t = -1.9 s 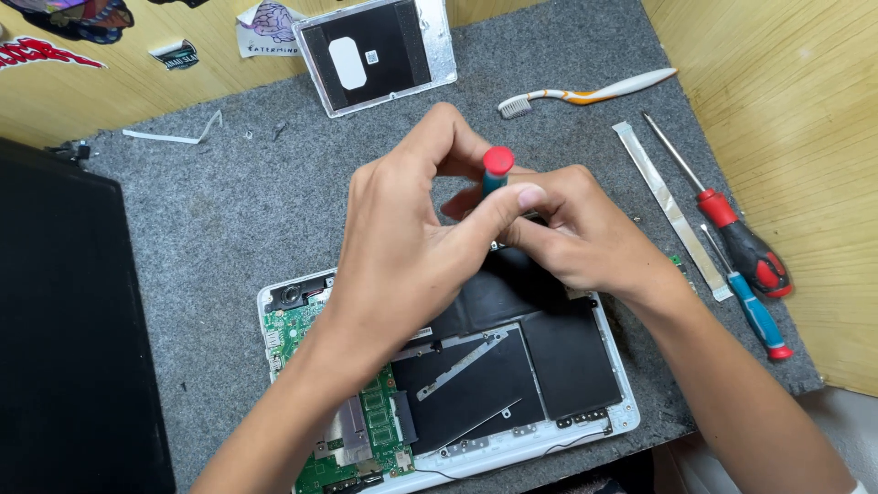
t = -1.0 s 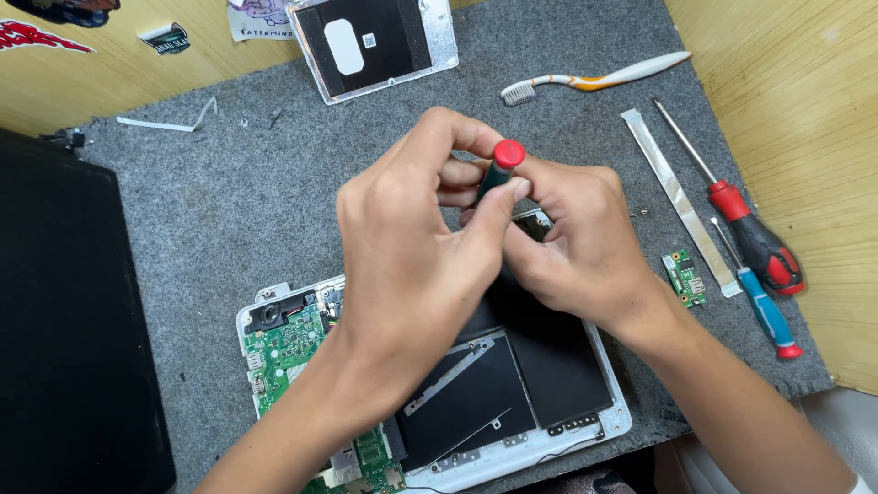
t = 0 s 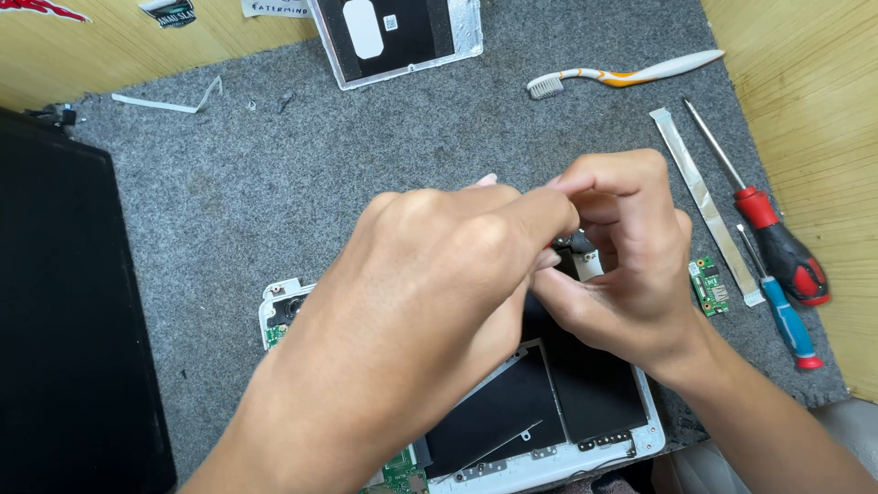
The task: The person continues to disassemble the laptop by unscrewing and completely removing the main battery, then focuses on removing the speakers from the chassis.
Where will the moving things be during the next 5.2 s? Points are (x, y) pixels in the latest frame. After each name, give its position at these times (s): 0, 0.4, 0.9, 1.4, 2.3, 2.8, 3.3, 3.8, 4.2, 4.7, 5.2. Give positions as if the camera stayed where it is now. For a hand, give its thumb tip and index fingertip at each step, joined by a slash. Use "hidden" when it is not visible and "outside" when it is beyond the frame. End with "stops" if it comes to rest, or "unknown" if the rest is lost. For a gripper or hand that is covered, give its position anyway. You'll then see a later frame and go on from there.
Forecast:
small teal screwdriver with red cap: (562, 239) (566, 218) (566, 197) (575, 218) (542, 212) (530, 213) (556, 210) (547, 224) (541, 217) (642, 137) (610, 216)
left hand: (483, 260)/(520, 259) (596, 249)/(566, 220) (499, 256)/(534, 208) (547, 263)/(581, 234) (536, 219)/(514, 224) (566, 228)/(490, 249) (546, 256)/(515, 257) (544, 248)/(546, 243) (545, 229)/(532, 228) (517, 292)/(502, 188) (525, 281)/(510, 254)
right hand: (527, 241)/(570, 191) (564, 244)/(585, 168) (531, 235)/(588, 130) (548, 229)/(572, 92) (528, 218)/(575, 185) (543, 211)/(515, 190) (521, 226)/(571, 187) (537, 251)/(564, 132) (525, 225)/(508, 171) (653, 131)/(712, 104) (761, 268)/(777, 232)

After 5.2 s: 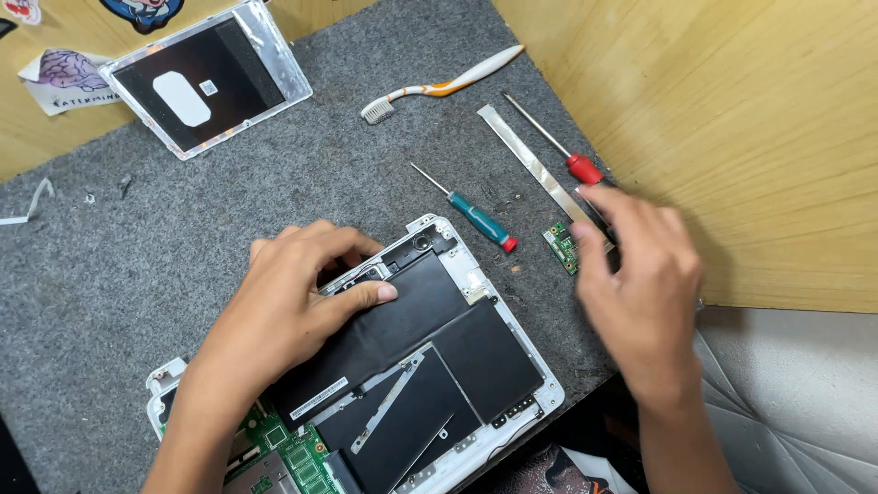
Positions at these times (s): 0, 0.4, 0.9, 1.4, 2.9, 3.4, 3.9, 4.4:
large red and black screwdriver: (587, 173) (584, 190) (495, 261) (480, 253) (344, 248) (340, 248) (321, 260) (299, 324)
left hand: (395, 293)/(382, 271) (395, 301)/(383, 256) (373, 262)/(354, 171) (421, 294)/(442, 267) (345, 276)/(362, 281) (337, 282)/(352, 295) (230, 250)/(195, 154) (344, 259)/(218, 242)
right hand: (581, 224)/(582, 191) (586, 226)/(608, 199) (511, 272)/(522, 250) (479, 291)/(496, 195) (313, 259)/(345, 129) (308, 262)/(331, 139) (297, 255)/(297, 181) (409, 288)/(354, 278)

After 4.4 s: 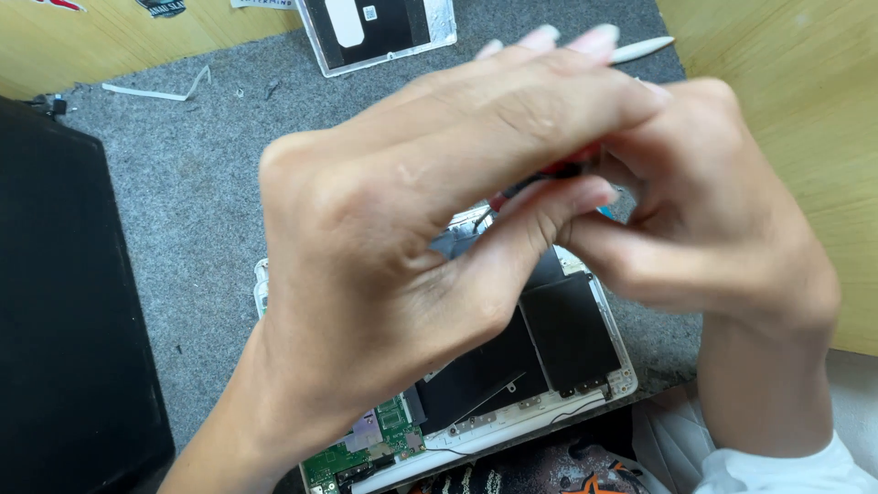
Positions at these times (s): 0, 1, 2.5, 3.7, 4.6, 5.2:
large red and black screwdriver: (535, 181) (529, 136) (524, 131) (532, 135) (693, 55) (680, 74)
small silver metal bracket: hidden hidden hidden hidden (476, 223) (306, 280)
left hand: (584, 136)/(500, 82) (643, 173)/(617, 23) (605, 141)/(516, 44) (581, 154)/(562, 18) (482, 230)/(474, 221) (437, 187)/(430, 194)
right hand: (580, 206)/(525, 187) (510, 168)/(527, 141) (487, 168)/(510, 166) (533, 172)/(578, 78) (646, 48)/outside (676, 80)/(678, 38)

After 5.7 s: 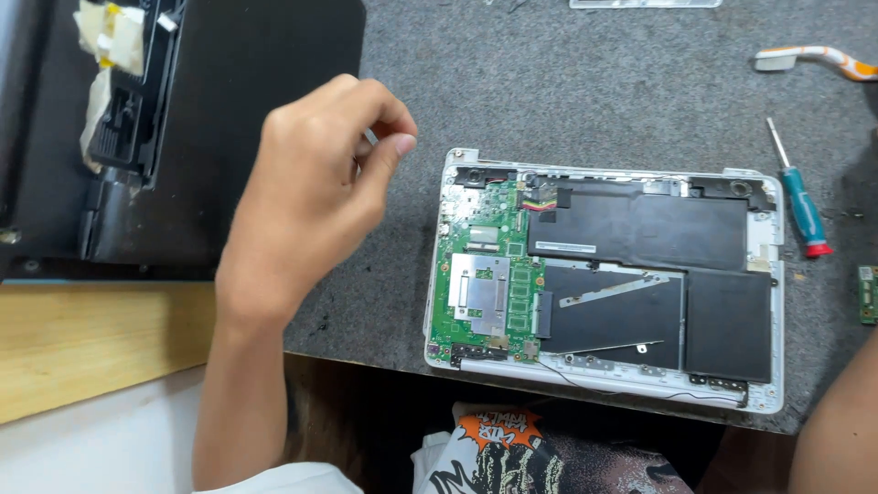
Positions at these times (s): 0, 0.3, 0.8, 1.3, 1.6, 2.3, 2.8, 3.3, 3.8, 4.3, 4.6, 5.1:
small teal screwdriver with red cap: (797, 193) (797, 193) (797, 193) (809, 197) (856, 206) (584, 121) (576, 134) (567, 127) (536, 103) (545, 91) (528, 117) (531, 112)
left hand: (400, 140)/(399, 149) (364, 223)/(359, 237) (357, 226)/(356, 217) (488, 203)/(503, 188) (552, 159)/(564, 133) (511, 159)/(531, 158) (509, 157)/(529, 155) (504, 150)/(534, 121) (556, 70)/(550, 62) (538, 88)/(567, 46) (581, 98)/(553, 40) (569, 97)/(566, 37)

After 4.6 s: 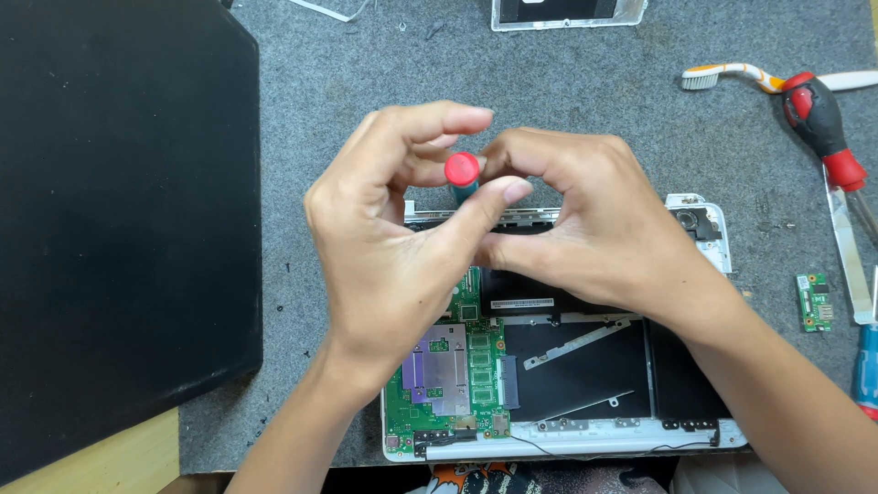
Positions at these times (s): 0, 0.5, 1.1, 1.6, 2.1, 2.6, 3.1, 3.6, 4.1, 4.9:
small teal screwdriver with red cap: (465, 191) (468, 186) (436, 175) (594, 331) (540, 319) stops
large red and black screwdriver: (841, 165) (841, 165) (841, 165) (827, 157) (766, 130) (567, 170) (549, 180) (523, 158) (480, 123) (461, 159)
left hand: (524, 179)/(484, 124) (511, 182)/(498, 120) (489, 165)/(425, 172) (605, 348)/(586, 327) (434, 148)/(462, 149) (505, 220)/(527, 206) (507, 221)/(523, 210) (511, 212)/(521, 138) (462, 140)/outside (585, 187)/(484, 79)
right hand: (478, 238)/(490, 202) (482, 222)/(454, 178) (548, 184)/(515, 118) (804, 153)/(839, 121) outside/(809, 96) (556, 186)/(625, 112) (544, 202)/(587, 142) (604, 251)/(507, 111) (456, 179)/(410, 62) (479, 221)/(463, 157)

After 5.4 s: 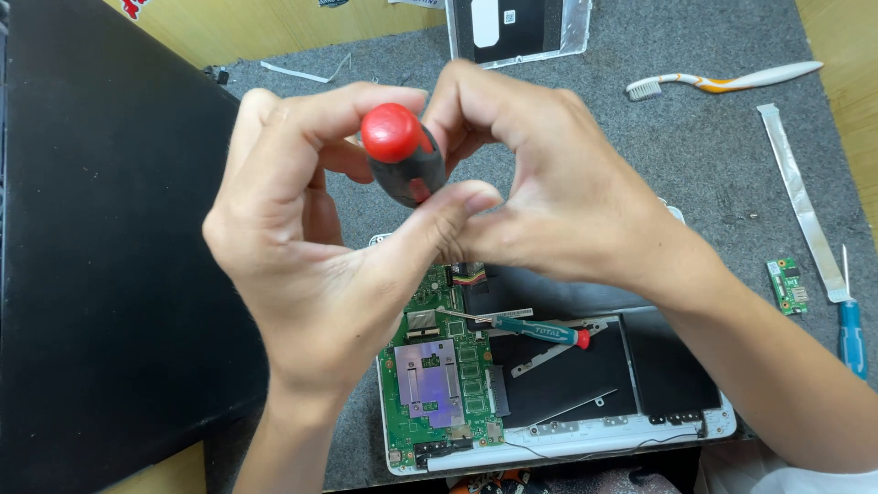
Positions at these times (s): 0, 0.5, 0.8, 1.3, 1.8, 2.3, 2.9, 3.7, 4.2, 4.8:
large red and black screwdriver: (414, 178) (400, 191) (424, 194) (409, 195) (422, 218) (434, 178) (462, 189) (464, 190) (616, 110) (733, 48)
left hand: (493, 185)/(396, 107) (495, 207)/(400, 129) (426, 211)/(418, 84) (392, 224)/(436, 86) (515, 194)/(376, 196) (462, 208)/(452, 122) (481, 216)/(475, 166) (469, 226)/(485, 195) (495, 248)/(483, 144) (503, 357)/(505, 236)
right hand: (436, 224)/(442, 170) (451, 234)/(438, 179) (444, 235)/(388, 204) (434, 224)/(418, 197) (430, 293)/(429, 213) (454, 246)/(440, 133) (495, 217)/(483, 63) (510, 203)/(503, 19) unknown

